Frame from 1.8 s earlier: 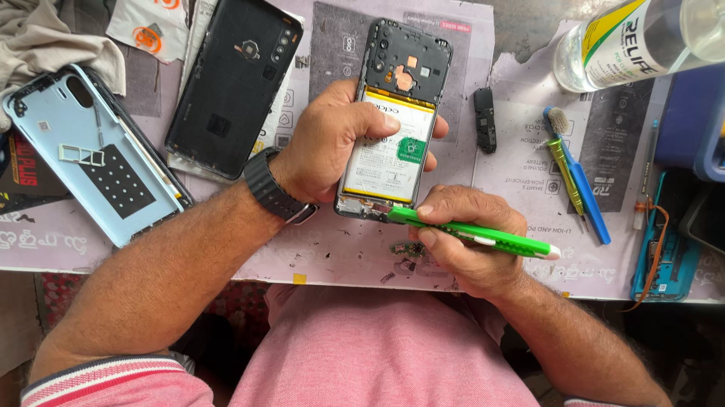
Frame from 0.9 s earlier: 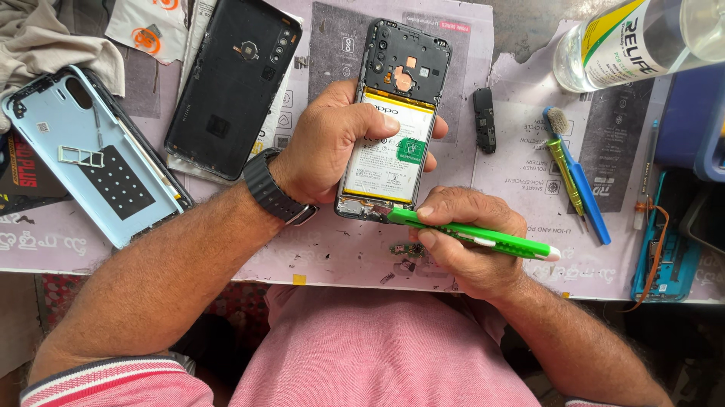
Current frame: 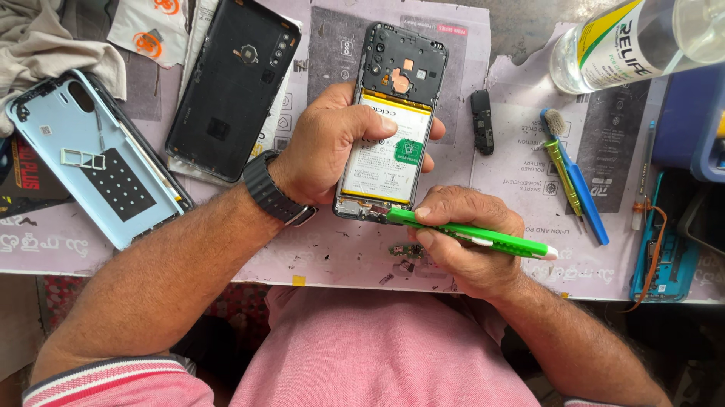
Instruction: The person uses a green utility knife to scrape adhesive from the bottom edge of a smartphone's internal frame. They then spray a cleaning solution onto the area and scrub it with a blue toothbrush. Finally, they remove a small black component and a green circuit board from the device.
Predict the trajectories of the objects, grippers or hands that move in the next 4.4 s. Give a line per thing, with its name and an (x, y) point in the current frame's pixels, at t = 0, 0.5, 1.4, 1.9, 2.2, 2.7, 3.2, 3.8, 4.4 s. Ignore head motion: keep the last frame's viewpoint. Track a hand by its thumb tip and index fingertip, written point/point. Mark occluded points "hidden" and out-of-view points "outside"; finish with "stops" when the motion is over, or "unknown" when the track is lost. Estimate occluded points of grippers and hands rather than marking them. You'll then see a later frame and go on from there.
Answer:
opened smartphone with exposed battery: (391, 123) (391, 123) (387, 124) (384, 114) (381, 115) (383, 116) (383, 118) (381, 119) (369, 109)
green utility knife: (472, 235) (472, 235) (472, 240) (513, 229) (508, 229) (504, 228) (504, 233) (505, 233) (510, 232)
left hand: (382, 121)/(421, 101) (381, 121)/(423, 101) (379, 121)/(421, 102) (377, 114)/(413, 88) (375, 114)/(418, 94) (376, 118)/(417, 94) (373, 120)/(416, 94) (372, 121)/(413, 98) (365, 102)/(412, 67)
right hand: (423, 233)/(422, 213) (424, 233)/(423, 213) (424, 235)/(423, 219) (462, 227)/(462, 210) (458, 228)/(458, 212) (454, 228)/(451, 214) (453, 233)/(452, 218) stops

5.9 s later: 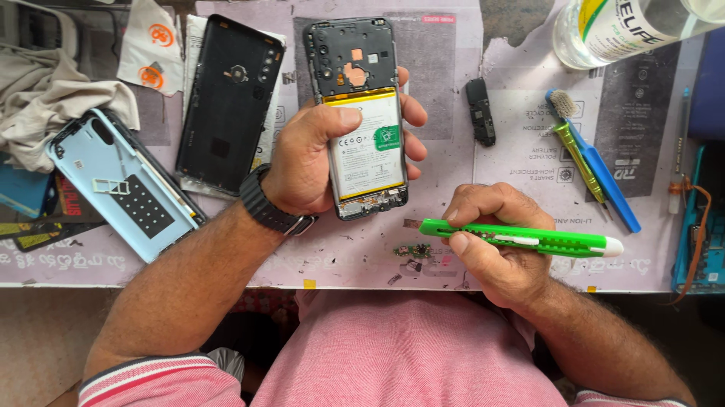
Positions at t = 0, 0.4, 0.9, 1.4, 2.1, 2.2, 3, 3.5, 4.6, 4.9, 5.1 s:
green utility knife: (515, 236) (512, 239) (511, 240) (480, 252) (477, 265) (476, 265) (540, 239) (506, 243) (487, 233) stops
left hand: (350, 113)/(401, 76) (348, 113)/(401, 77) (350, 114)/(404, 78) (347, 112)/(402, 78) (347, 112)/(401, 76) (348, 112)/(401, 76) (348, 111)/(404, 104) (357, 131)/(408, 66) (357, 126)/(409, 77) stops
right hand: (456, 236)/(457, 224) (448, 237)/(453, 228) (444, 237)/(454, 227) (418, 247)/(431, 223) (416, 246)/(430, 227) (417, 245)/(432, 228) (482, 224)/(504, 204) (440, 231)/(441, 212) (423, 228)/(423, 212) stops

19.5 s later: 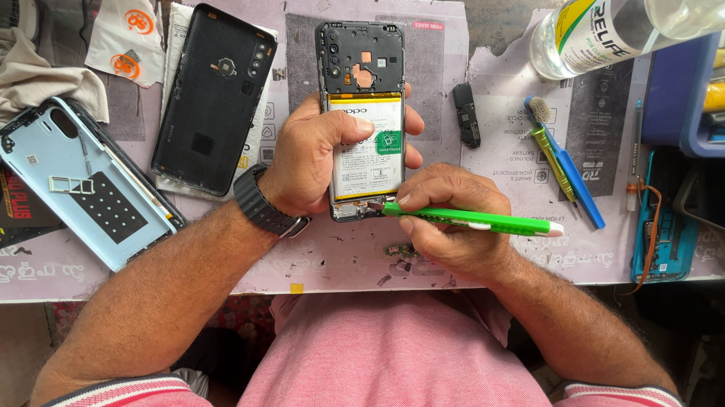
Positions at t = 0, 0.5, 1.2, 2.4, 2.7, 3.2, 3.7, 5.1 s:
opened smartphone with exposed battery: (364, 120) (364, 120) (366, 120) (396, 102) (395, 89) (391, 86) (384, 87) (426, 83)
green utility knife: (470, 219) (470, 220) (493, 225) (543, 228) (543, 228) (543, 228) (543, 228) hidden
clear spray bottle: (611, 32) (611, 32) (611, 32) (611, 32) outside outside outside (485, 285)
left hand: (358, 125)/(402, 90) (358, 126)/(404, 88) (357, 122)/(403, 87) (395, 97)/(443, 55) (397, 82)/(445, 43) (393, 75)/(441, 37) (388, 77)/(438, 34) (427, 107)/(511, 15)
right hand: (408, 219)/(410, 206) (408, 219)/(409, 204) (426, 212)/(432, 202) outside outside (723, 7)/outside (683, 14)/outside (447, 311)/(544, 255)

